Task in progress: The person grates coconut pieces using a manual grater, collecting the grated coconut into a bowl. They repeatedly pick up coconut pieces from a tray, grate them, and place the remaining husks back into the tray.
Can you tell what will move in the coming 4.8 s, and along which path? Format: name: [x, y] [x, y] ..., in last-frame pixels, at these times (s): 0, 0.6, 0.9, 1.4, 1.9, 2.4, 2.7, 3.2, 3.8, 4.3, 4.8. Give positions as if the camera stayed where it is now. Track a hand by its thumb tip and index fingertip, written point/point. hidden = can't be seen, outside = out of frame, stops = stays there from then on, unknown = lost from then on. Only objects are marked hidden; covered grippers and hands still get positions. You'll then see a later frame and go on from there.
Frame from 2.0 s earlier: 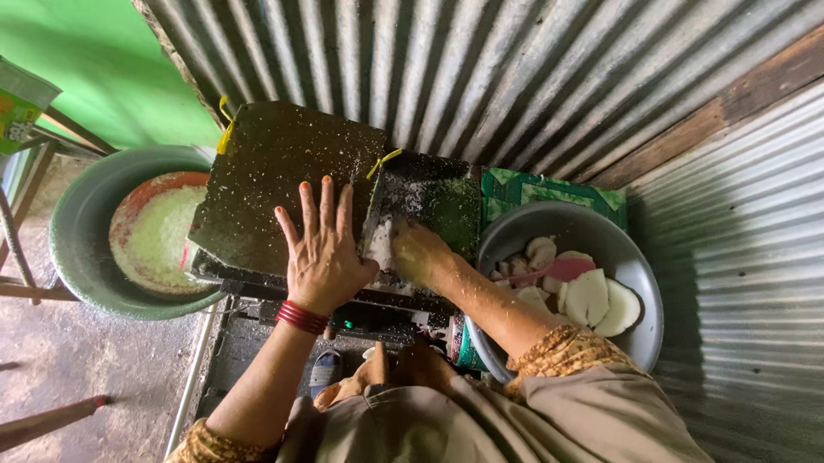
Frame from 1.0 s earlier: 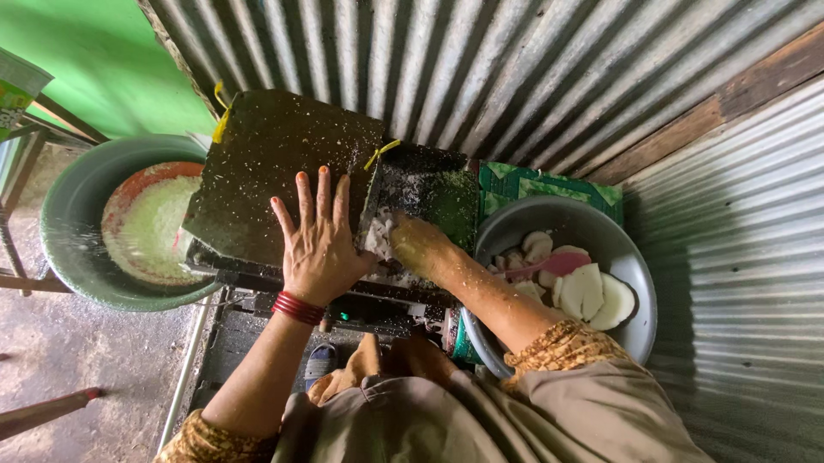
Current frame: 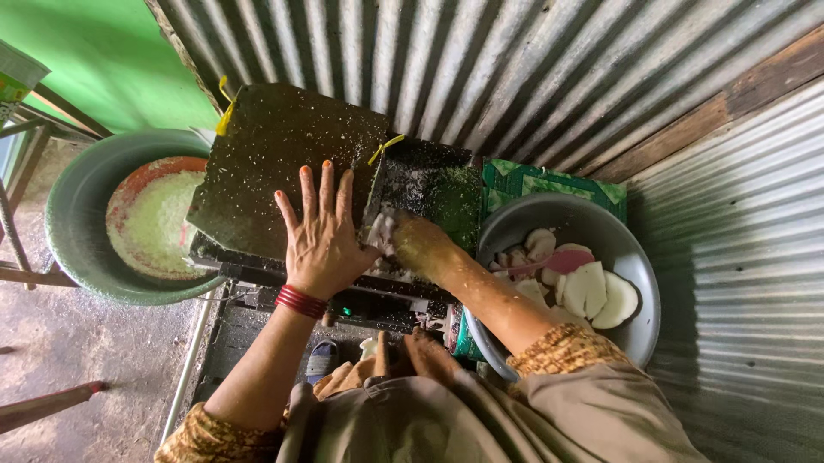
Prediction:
small coconut piece: [384, 230] [383, 226] [380, 227] [439, 202] [529, 292] [529, 292] hidden hidden hidden hidden hidden
large white coconut slice: [585, 289] [585, 289] [585, 289] [585, 289] [575, 289] [571, 250] [439, 232] [391, 224] [410, 241] [393, 237] [391, 235]
right hand: [401, 238]/[396, 231] [408, 243]/[405, 241] [399, 247]/[396, 245] [436, 219]/[434, 208] [587, 275]/[587, 252] [598, 254]/[597, 225] [450, 222]/[440, 213] [393, 246]/[387, 208] [415, 261]/[409, 236] [391, 256]/[391, 219] [406, 248]/[397, 218]

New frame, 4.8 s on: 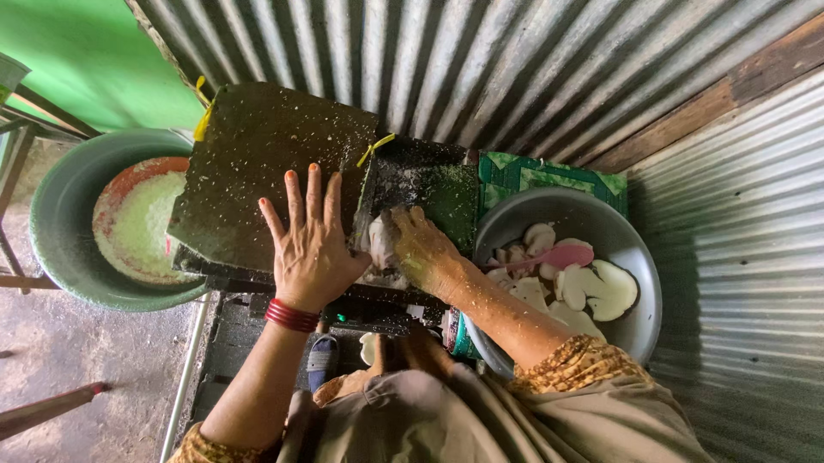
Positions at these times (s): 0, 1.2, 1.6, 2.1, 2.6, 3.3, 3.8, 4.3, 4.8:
large white coconut slice: [384, 239] [382, 239] [378, 238] [378, 239] [378, 237] [376, 238] [374, 240] [400, 234] [388, 233]
left hand: [364, 255]/[331, 172] [361, 256]/[330, 173] [366, 258]/[330, 172] [359, 255]/[331, 171] [362, 258]/[330, 171] [363, 258]/[328, 175] [365, 251]/[330, 173] [368, 260]/[326, 171] [254, 188]/[187, 179]
right hand: [399, 252]/[390, 222] [396, 253]/[385, 230] [391, 255]/[385, 231] [395, 247]/[388, 226] [384, 264]/[389, 218] [388, 251]/[389, 237] [390, 262]/[395, 247] [402, 230]/[399, 216] [413, 231]/[409, 223]

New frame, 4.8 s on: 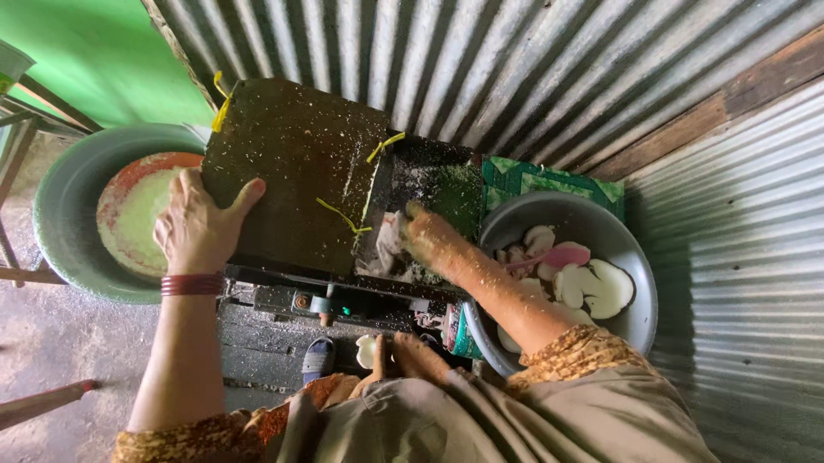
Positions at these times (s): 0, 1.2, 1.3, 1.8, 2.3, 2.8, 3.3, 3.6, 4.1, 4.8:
large white coconut slice: [391, 237] [387, 239] [386, 240] [382, 238] [376, 232] stops
handful of coconut pieces: hidden hidden hidden hidden [535, 300] [520, 303] [518, 310] [525, 308] [516, 311] [405, 251]
left hand: [261, 186]/[196, 175] [369, 261]/[345, 184] [371, 259]/[346, 183] [373, 255]/[346, 181] [372, 261]/[339, 182] [368, 257]/[342, 175] [369, 255]/[343, 176] [368, 250]/[340, 174] [364, 256]/[336, 180] [359, 262]/[337, 184]
right hand: [415, 236]/[412, 228] [394, 244]/[404, 241] [390, 244]/[402, 242] [397, 242]/[400, 242] [378, 222]/[379, 215] [532, 310]/[538, 270] [541, 311]/[536, 290] [556, 290]/[539, 290] [510, 318]/[520, 291] [433, 245]/[439, 242]

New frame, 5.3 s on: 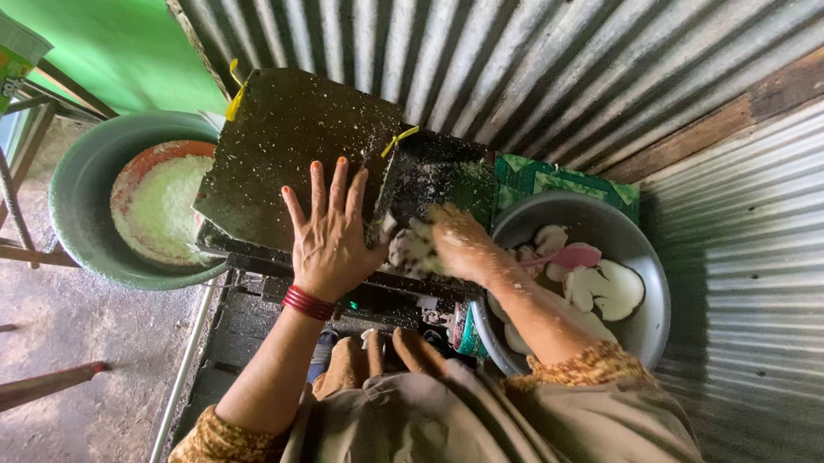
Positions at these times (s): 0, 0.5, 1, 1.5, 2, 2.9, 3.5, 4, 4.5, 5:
handful of coconut pieces: [412, 247] [409, 238] [403, 238] [399, 237] [400, 234] [395, 228] [400, 228] [398, 234] [393, 243] [402, 245]
left hand: [389, 239]/[357, 168] [385, 239]/[357, 167] [389, 233]/[358, 168] [391, 246]/[359, 170] [384, 241]/[358, 167] [386, 252]/[358, 169] [386, 220]/[361, 172] [385, 227]/[359, 170] [382, 218]/[362, 169] [384, 214]/[363, 165]
right hand: [418, 269]/[413, 215] [414, 264]/[419, 217] [409, 247]/[408, 224] [407, 241]/[409, 228] [402, 245]/[416, 224] [411, 234]/[415, 219] [405, 232]/[411, 229] [412, 237]/[417, 239] [408, 244]/[405, 238] [562, 261]/[558, 259]

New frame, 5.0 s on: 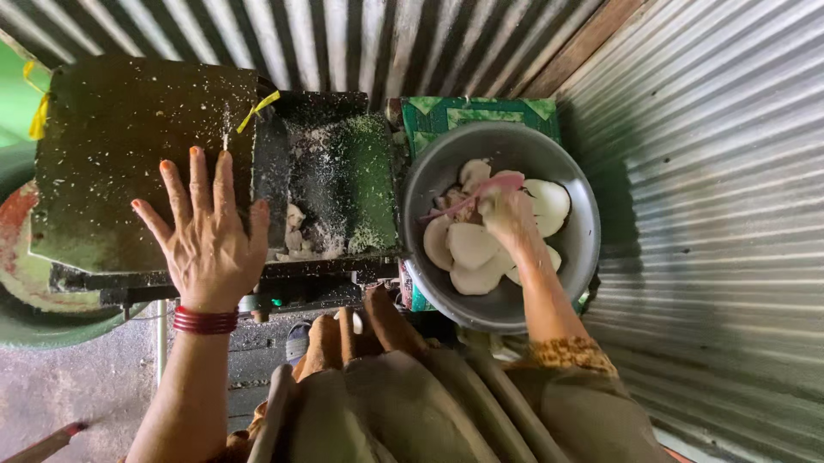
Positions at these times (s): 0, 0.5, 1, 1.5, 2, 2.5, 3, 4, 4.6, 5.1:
curved coconut slice: [438, 242] [442, 254] [467, 188] [297, 183] [296, 202] [306, 196] [298, 201] [300, 206] stops
pink plastic spoon: [497, 185] [497, 185] [497, 185] [497, 185] [497, 185] [497, 185] [497, 185] [497, 185] [497, 185] [490, 213]
left hand: [260, 201]/[219, 152] [262, 206]/[218, 155] [279, 225]/[215, 159] [275, 226]/[213, 161] [274, 227]/[212, 161] [275, 227]/[211, 161] [275, 224]/[211, 160] [281, 221]/[212, 156] [276, 225]/[208, 151] [284, 226]/[218, 150]
right hand: [486, 196]/[482, 194] [451, 238]/[438, 213] [486, 186]/[485, 176] [318, 187]/[306, 155] [320, 223]/[301, 184] [328, 210]/[343, 207] [325, 205]/[319, 187] [324, 213]/[321, 209] [397, 156]/[400, 136] [494, 222]/[500, 215]

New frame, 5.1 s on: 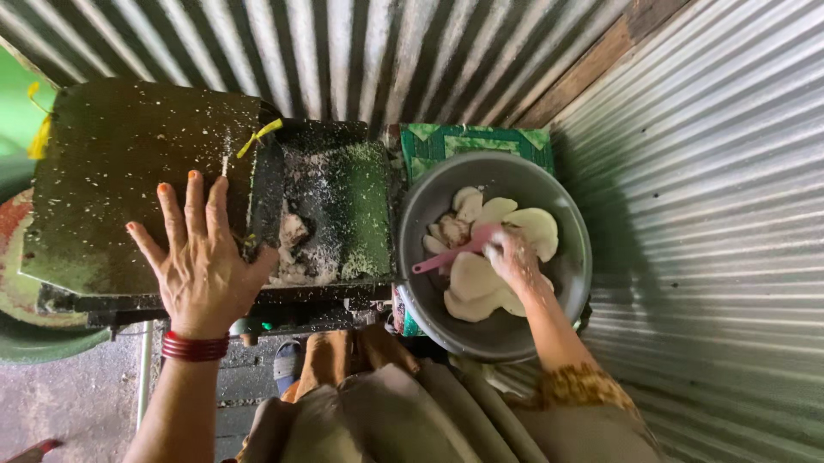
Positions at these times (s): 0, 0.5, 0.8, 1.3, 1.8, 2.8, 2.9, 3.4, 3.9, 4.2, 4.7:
handful of small coconut scraps: [456, 220] [457, 220] [445, 226] [428, 243] [425, 245] [299, 216] [294, 222] [299, 216] [300, 215] [309, 215] [305, 220]
right hand: [484, 249]/[490, 242] [435, 212]/[440, 200] [434, 224]/[437, 207] [421, 236]/[426, 210] [411, 231]/[435, 207] [307, 184]/[311, 166] [319, 179]/[308, 175] [337, 217]/[333, 199] [330, 181]/[319, 180] [324, 186]/[353, 191] [334, 225]/[328, 217]

